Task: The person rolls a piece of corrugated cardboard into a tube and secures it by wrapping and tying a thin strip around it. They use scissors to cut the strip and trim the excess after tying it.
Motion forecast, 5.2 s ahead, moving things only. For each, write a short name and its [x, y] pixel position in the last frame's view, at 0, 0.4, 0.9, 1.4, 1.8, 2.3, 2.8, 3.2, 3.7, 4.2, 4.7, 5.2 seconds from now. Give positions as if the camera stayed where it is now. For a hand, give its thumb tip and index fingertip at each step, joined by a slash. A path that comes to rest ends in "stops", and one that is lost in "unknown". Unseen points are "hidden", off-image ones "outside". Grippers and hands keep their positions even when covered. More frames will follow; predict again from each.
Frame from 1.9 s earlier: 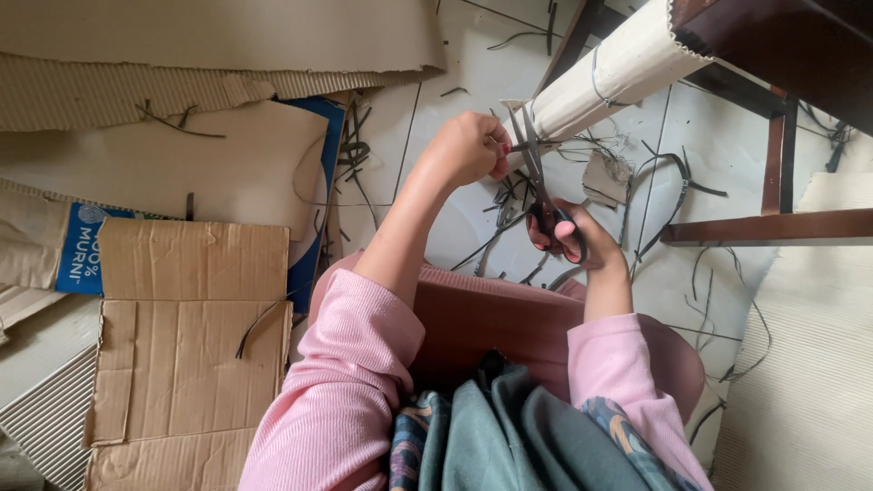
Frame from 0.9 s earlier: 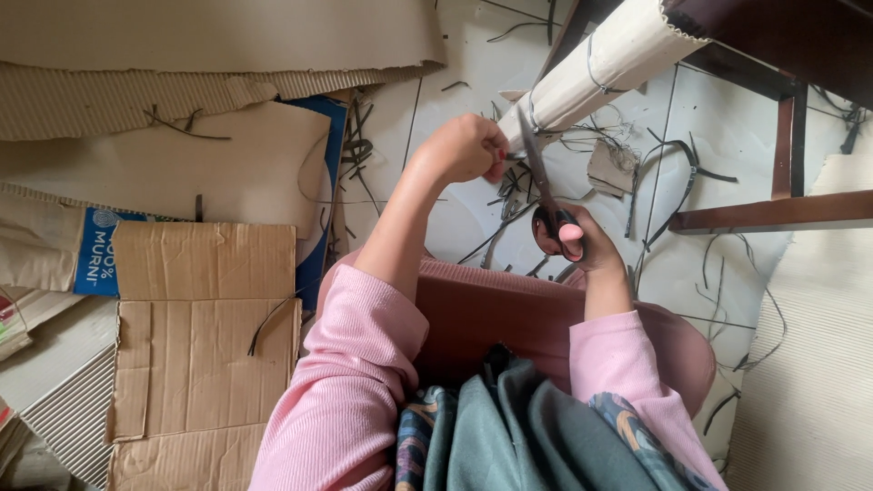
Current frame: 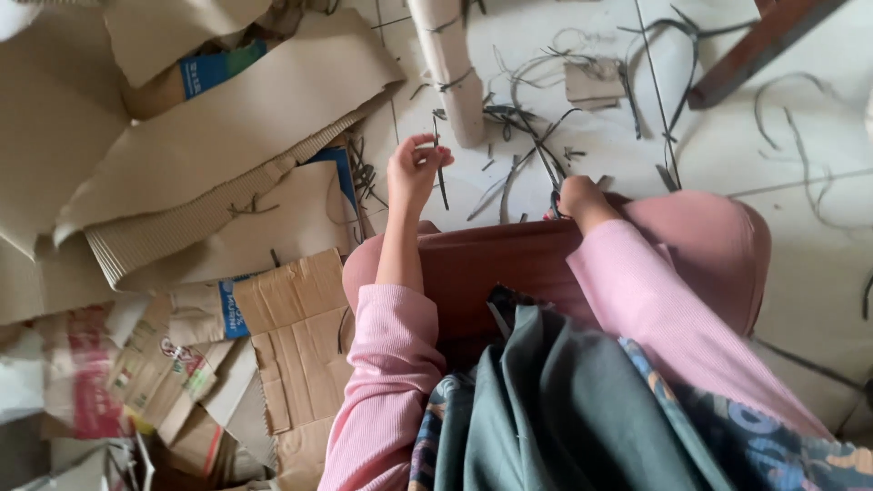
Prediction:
thin black strip: hidden hidden hidden [521, 122] [519, 133] [435, 140] [493, 164] hidden hidden hidden hidden hidden
tangle of black strip scraps: [507, 120] [507, 120] [507, 120] [507, 120] [507, 120] [507, 120] [507, 120] [507, 120] [515, 97] [562, 103] [556, 105] [556, 105]
left hand: [440, 152]/[435, 135] [478, 178]/[485, 162] [497, 184]/[507, 175] [489, 176]/[496, 160] [524, 155]/[526, 138] [398, 128]/[402, 117] [460, 123]/[439, 106] [458, 136]/[452, 119] [426, 119]/[423, 103] [418, 118]/[413, 100] [426, 114]/[420, 97] [419, 116]/[413, 97]
right hand: [560, 205]/[565, 207] [554, 184]/[564, 184] [520, 134]/[528, 113] [525, 128]/[531, 123] [529, 116]/[523, 104] [521, 148]/[516, 145] [501, 170]/[501, 169] [584, 139]/[589, 143] [526, 123]/[524, 117] [598, 123]/[601, 126] [519, 127]/[522, 128] [618, 94]/[613, 104]

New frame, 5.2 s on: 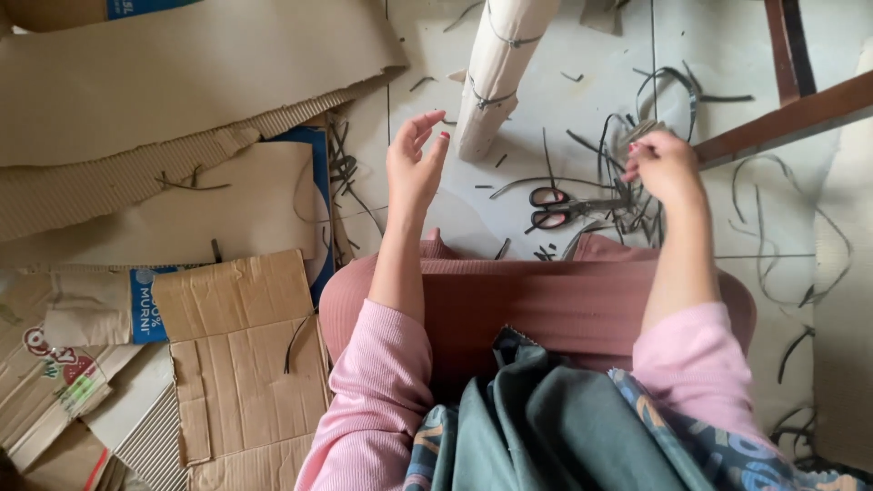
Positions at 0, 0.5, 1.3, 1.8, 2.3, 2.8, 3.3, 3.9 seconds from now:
long black tying strip: hidden [639, 103] [559, 120] [580, 107] [575, 107] [456, 122] [525, 125] [504, 146]
left hand: [443, 136]/[439, 111] [420, 120]/[416, 100] [405, 80]/[396, 58] [398, 85]/[392, 61] [396, 81]/[390, 58] [381, 105]/[377, 79] [435, 155]/[430, 155] [408, 123]/[410, 124]
right hand: [635, 151]/[628, 159] [643, 131]/[638, 133] [572, 141]/[573, 145] [593, 135]/[585, 141] [584, 135]/[582, 137] [528, 121]/[542, 125] [544, 140]/[543, 126] [531, 155]/[528, 154]

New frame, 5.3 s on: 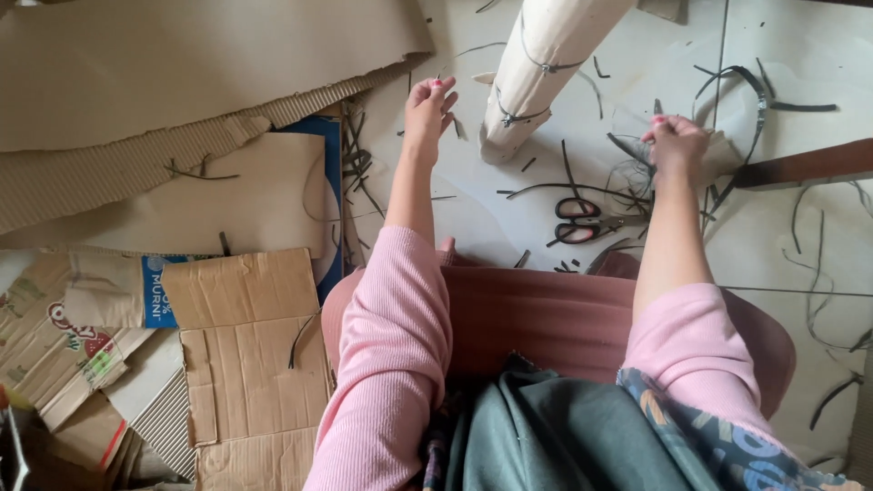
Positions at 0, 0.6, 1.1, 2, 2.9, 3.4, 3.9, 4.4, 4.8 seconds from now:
black-handled scissors: [600, 222] [600, 222] [600, 222] [600, 222] [618, 234] [562, 281] [583, 291] [583, 245] [597, 220]
long black tying strip: [477, 49] [481, 145] [521, 210] [529, 152] [575, 158] [535, 141] [542, 146] [534, 144] [556, 167]
left hand: [438, 83]/[443, 87] [483, 175]/[482, 174] [527, 167]/[526, 171] [545, 156]/[541, 159] [555, 159]/[558, 161] [551, 152]/[535, 163] [546, 153]/[545, 155] [540, 159]/[538, 162] [550, 165]/[539, 167]
right hand: [663, 127]/[651, 123] [585, 235]/[569, 207] [523, 260]/[511, 256] [597, 231]/[585, 243] [571, 217]/[588, 241] [595, 306]/[566, 309] [630, 333]/[542, 322] [613, 253]/[565, 275] [577, 218]/[584, 240]

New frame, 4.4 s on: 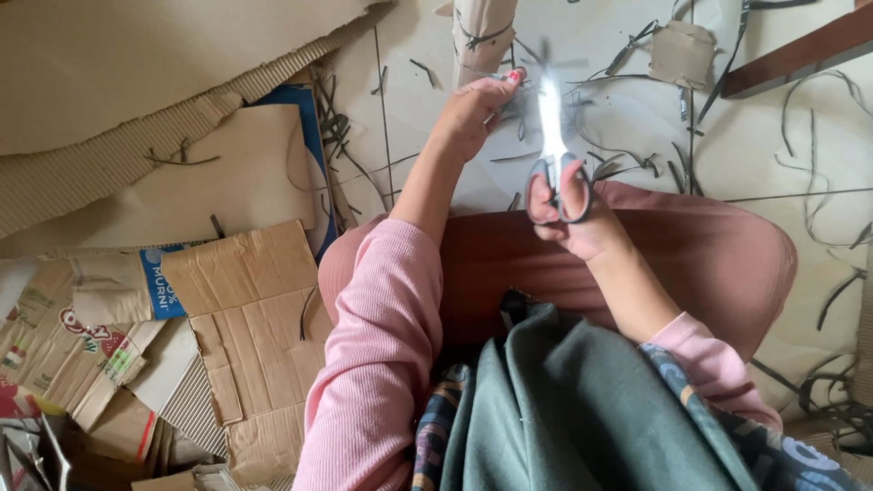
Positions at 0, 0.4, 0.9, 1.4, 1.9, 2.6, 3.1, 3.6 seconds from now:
black-handled scissors: [554, 153] [576, 147] [533, 182] [533, 182] [533, 182] [533, 182] [533, 182] hidden
long black tying strip: [502, 76] [526, 93] [511, 94] [452, 83] [441, 102] [483, 122] [485, 98] [477, 101]
left hand: [510, 92]/[508, 94] [519, 94]/[509, 96] [512, 107]/[514, 108] [446, 120]/[459, 119] [436, 140]/[431, 142] [469, 117]/[474, 117] [468, 97]/[476, 106] [471, 112]/[470, 95]
right hand: [586, 161]/[547, 197] [557, 151]/[569, 175] [534, 104]/[518, 86] [516, 112]/[505, 111] [514, 102]/[509, 104] [495, 113]/[490, 120] [480, 118]/[479, 117] [482, 106]/[485, 101]

